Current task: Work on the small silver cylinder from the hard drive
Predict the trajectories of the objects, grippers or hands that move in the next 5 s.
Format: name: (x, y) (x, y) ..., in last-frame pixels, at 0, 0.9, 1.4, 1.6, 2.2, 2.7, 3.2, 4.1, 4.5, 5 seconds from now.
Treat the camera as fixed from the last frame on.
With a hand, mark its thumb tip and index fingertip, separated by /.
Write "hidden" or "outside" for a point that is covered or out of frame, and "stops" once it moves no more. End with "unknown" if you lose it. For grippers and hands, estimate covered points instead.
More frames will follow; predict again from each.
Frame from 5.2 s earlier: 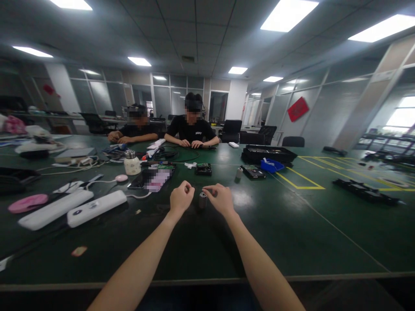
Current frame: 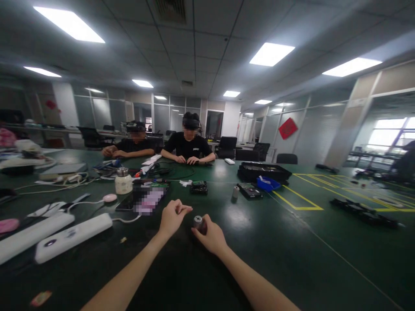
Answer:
left hand: (191, 205)/(190, 204) (201, 222)/(199, 215) (199, 220)/(200, 217) (199, 220)/(199, 217) (200, 221)/(201, 218) (197, 223)/(198, 217) (197, 217)/(197, 216) (200, 214)/(198, 208) (190, 209)/(188, 207) (196, 209)/(194, 208)
right hand: (195, 229)/(201, 225) (200, 216)/(201, 215) (211, 215)/(213, 212) (210, 213)/(212, 211) (200, 214)/(197, 212) (201, 216)/(196, 214) (200, 218)/(194, 215) (209, 217)/(202, 203) (209, 222)/(201, 210) (208, 224)/(201, 213)

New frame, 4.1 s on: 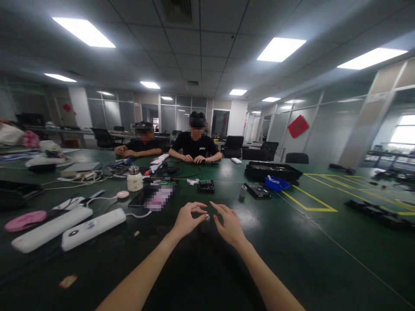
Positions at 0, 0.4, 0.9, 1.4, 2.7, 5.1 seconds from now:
small silver cylinder: (206, 221) (206, 221) (206, 221) (206, 221) (206, 221) (206, 201)
left hand: (208, 213)/(206, 207) (197, 208)/(196, 206) (204, 208)/(202, 207) (208, 221)/(205, 201) (206, 222)/(204, 219) (204, 195)/(203, 192)
right hand: (217, 216)/(209, 203) (216, 222)/(209, 209) (216, 223)/(209, 212) (216, 220)/(209, 211) (210, 211)/(208, 212) (208, 207)/(205, 201)

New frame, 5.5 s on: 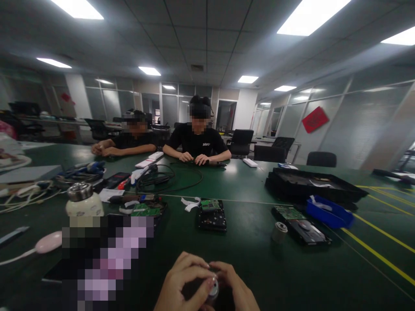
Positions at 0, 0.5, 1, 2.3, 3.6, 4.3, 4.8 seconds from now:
left hand: (210, 278)/(216, 278) (197, 246)/(200, 242) (199, 258)/(204, 255) (205, 298)/(204, 260) (211, 301)/(205, 267) (206, 286)/(206, 264) (201, 253)/(205, 251)
right hand: (209, 307)/(209, 268) (210, 309)/(208, 267) outside/(204, 271) (217, 281)/(214, 271) (215, 273)/(208, 267) (224, 279)/(214, 260) (225, 285)/(212, 278)

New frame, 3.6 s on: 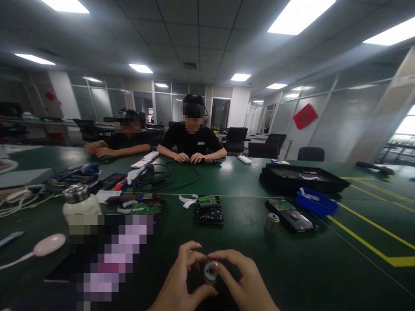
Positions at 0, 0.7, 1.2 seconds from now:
left hand: (211, 287)/(205, 258) (207, 274)/(206, 254) (201, 245)/(204, 243)
right hand: (215, 261)/(208, 257) (223, 266)/(213, 251) (223, 272)/(211, 266)

